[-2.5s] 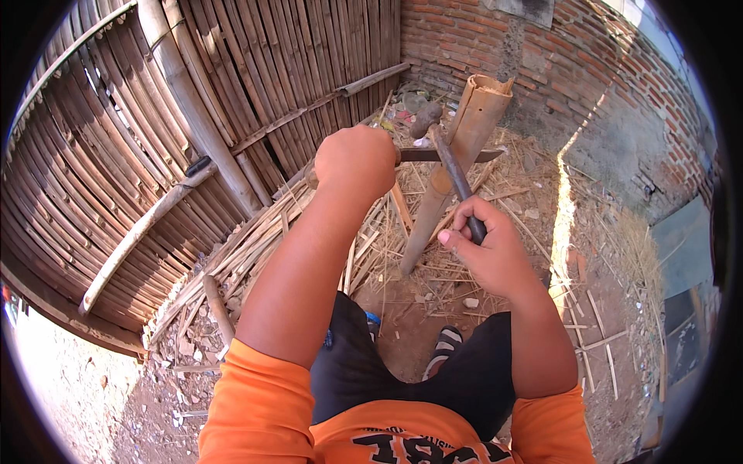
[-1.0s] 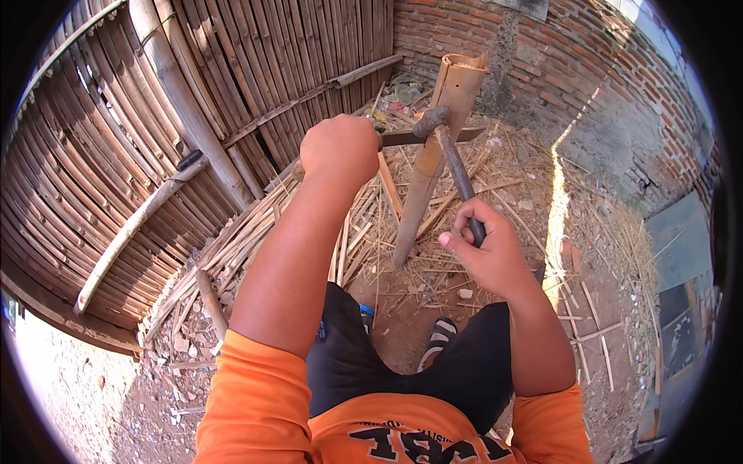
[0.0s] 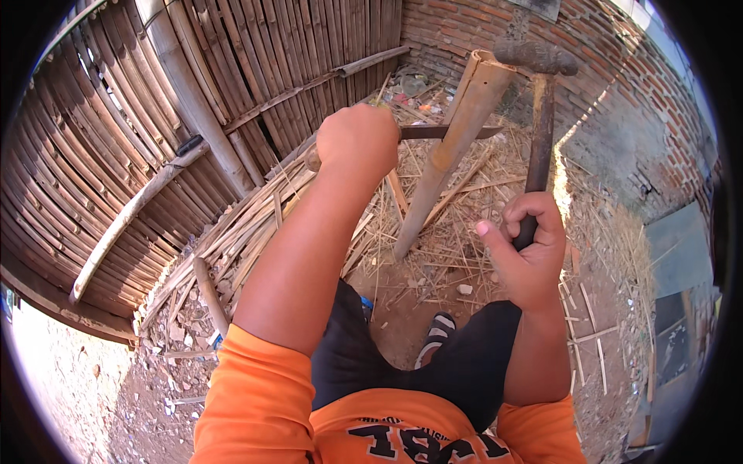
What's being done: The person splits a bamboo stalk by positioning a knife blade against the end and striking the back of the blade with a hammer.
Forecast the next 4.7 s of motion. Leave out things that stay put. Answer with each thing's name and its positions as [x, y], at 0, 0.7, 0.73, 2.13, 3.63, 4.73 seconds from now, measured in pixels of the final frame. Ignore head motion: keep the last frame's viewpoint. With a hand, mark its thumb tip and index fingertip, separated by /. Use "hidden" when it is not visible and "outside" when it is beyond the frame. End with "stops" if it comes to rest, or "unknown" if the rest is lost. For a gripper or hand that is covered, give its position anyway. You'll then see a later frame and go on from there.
hammer with dark wooden handle: [541, 133] [541, 114] [545, 114] [470, 149] [453, 166] [455, 168]
long knife with wooden handle: [416, 132] [406, 131] [406, 131] [418, 141] [408, 138] [426, 147]
thick bamboo stalk: [448, 151] [440, 146] [441, 147] [451, 154] [447, 150] [465, 155]
left hand: [377, 150]/[375, 144] [363, 149]/[361, 144] [366, 149]/[363, 144] [377, 156]/[375, 150] [372, 158]/[373, 152] [391, 160]/[387, 156]
right hand: [474, 228]/[498, 219] [485, 214]/[510, 203] [483, 214]/[508, 204] [459, 230]/[477, 212] [478, 202]/[479, 215] [472, 202]/[475, 215]

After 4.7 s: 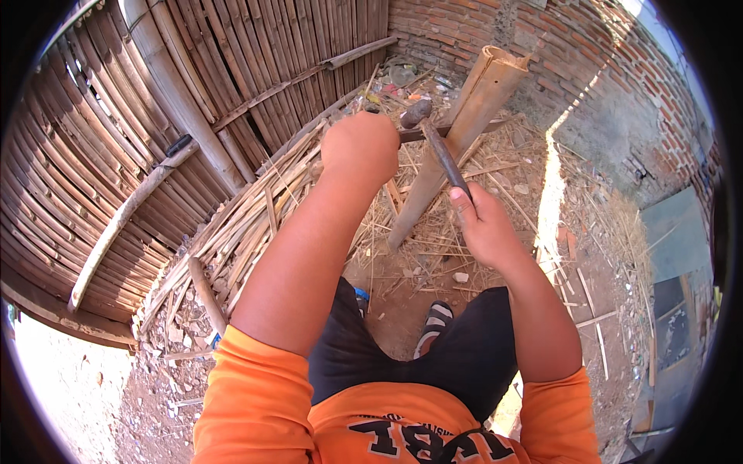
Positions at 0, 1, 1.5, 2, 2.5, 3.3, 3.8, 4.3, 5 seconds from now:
hammer with dark wooden handle: [442, 154] [518, 113] [455, 147] [477, 116] [515, 134] [452, 168] [466, 148] [511, 128] [480, 122]
long knife with wooden handle: [412, 135] [398, 126] [403, 128] [403, 133] [409, 135] [403, 136] [416, 141] [402, 135] [396, 135]
thick bamboo stalk: [453, 142] [432, 137] [439, 138] [436, 141] [440, 142] [445, 139] [448, 147] [435, 143] [429, 142]
left hand: [377, 149]/[373, 145] [363, 152]/[358, 144] [367, 150]/[362, 145] [366, 154]/[364, 149] [373, 158]/[368, 153] [377, 160]/[354, 154] [378, 165]/[365, 157] [359, 160]/[355, 157] [357, 164]/[348, 158]
right hand: [460, 188]/[465, 202] [498, 171]/[490, 197] [476, 180]/[475, 201] [487, 167]/[483, 192] [490, 185]/[485, 207] [470, 203]/[472, 218] [475, 197]/[473, 212] [500, 194]/[488, 212] [475, 191]/[471, 201]

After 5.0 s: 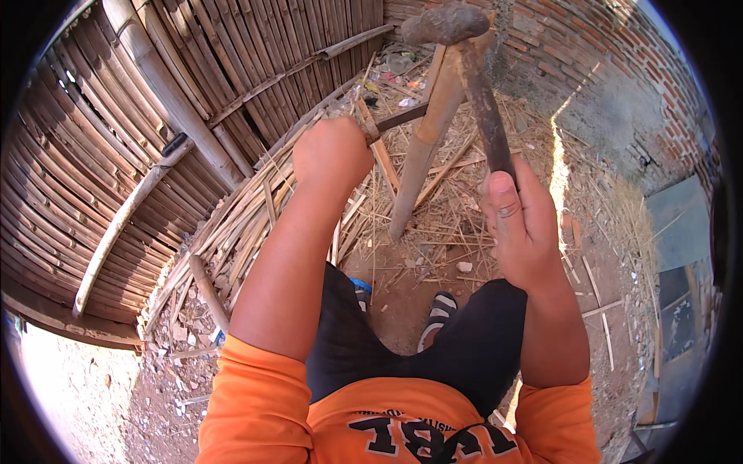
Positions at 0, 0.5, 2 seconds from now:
hammer with dark wooden handle: [484, 104] [577, 113] [631, 229]
long knife with wooden handle: [395, 121] [400, 121] [435, 149]
thick bamboo stalk: [431, 128] [437, 122] [480, 154]
left hand: [355, 153]/[345, 147] [353, 151]/[349, 146] [377, 160]/[372, 151]
right hand: [480, 180]/[475, 190] [575, 172]/[545, 189] [608, 266]/[577, 264]

